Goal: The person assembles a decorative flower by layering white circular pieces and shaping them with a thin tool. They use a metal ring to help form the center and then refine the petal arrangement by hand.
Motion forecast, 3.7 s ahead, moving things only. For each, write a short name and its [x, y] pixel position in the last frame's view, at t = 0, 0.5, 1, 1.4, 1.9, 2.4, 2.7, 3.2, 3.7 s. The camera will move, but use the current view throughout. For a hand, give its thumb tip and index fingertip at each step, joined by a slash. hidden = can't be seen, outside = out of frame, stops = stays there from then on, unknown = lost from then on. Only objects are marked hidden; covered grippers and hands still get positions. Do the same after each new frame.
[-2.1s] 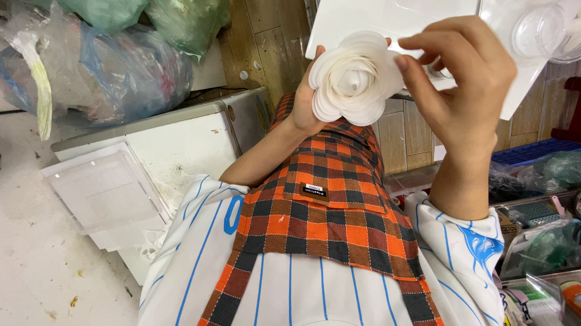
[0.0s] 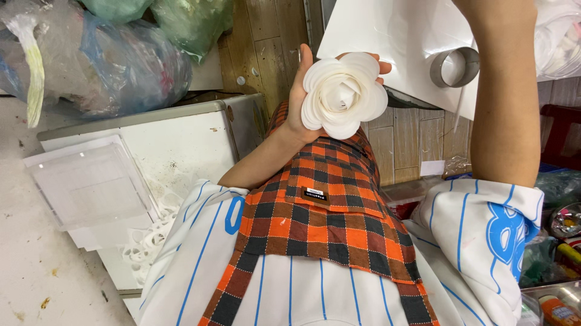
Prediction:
small white petal piece: hidden hidden hidden [377, 94] [379, 78] [371, 74] [357, 79] hidden hidden
left hand: [301, 46]/[376, 56] [307, 48]/[378, 59] [304, 44]/[375, 58] [300, 49]/[369, 58] [295, 64]/[365, 62] [298, 54]/[365, 58] [295, 48]/[361, 52] [308, 57]/[377, 68] [302, 46]/[372, 58]

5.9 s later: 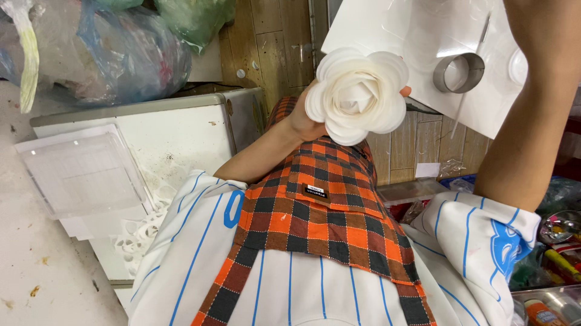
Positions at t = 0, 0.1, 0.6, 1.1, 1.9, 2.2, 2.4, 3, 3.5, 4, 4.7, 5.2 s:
white layered flower: [356, 94] [355, 91] [356, 94] [356, 95] [355, 94] hidden hidden hidden [356, 79] [360, 84] [363, 91] [364, 93]
small white petal piece: hidden hidden hidden [479, 26] [492, 13] [479, 24] [463, 27] [458, 50] [375, 72] [386, 76] [377, 73] [377, 78]
left hand: [337, 71]/[372, 71] [342, 65]/[381, 65] [342, 63]/[382, 62] stops
right hand: outside/[513, 0] outside/[514, 6] outside/[460, 8] [450, 27]/[469, 23] [490, 16]/outside [459, 37]/[479, 19] [454, 34]/[460, 28] [445, 52]/[455, 48] [383, 65]/[392, 62] [394, 71]/[402, 73] [392, 83]/[390, 71] [396, 85]/[396, 80]

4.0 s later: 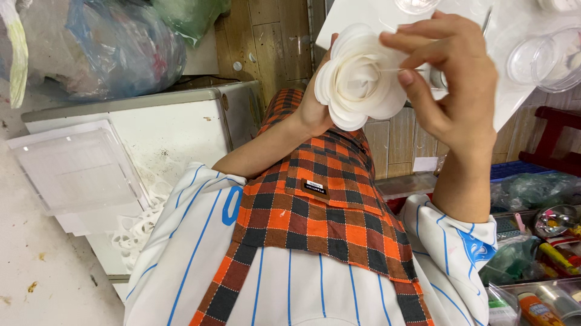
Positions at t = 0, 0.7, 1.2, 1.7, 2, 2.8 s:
white layered flower: [361, 78] [364, 86] [365, 87] [362, 87] [362, 87] [360, 100]
small white petal piece: [392, 70] [382, 67] [381, 72] [381, 76] hidden hidden
left hand: [335, 61]/[359, 39] [346, 83]/[342, 45] [345, 85]/[343, 49] [331, 66]/[360, 54] [338, 83]/[337, 48] [326, 86]/[392, 73]
right hand: [400, 65]/[408, 67] [397, 77]/[396, 65] [401, 80]/[402, 74] [405, 80]/[407, 76] [385, 85]/[392, 83] [388, 94]/[387, 86]

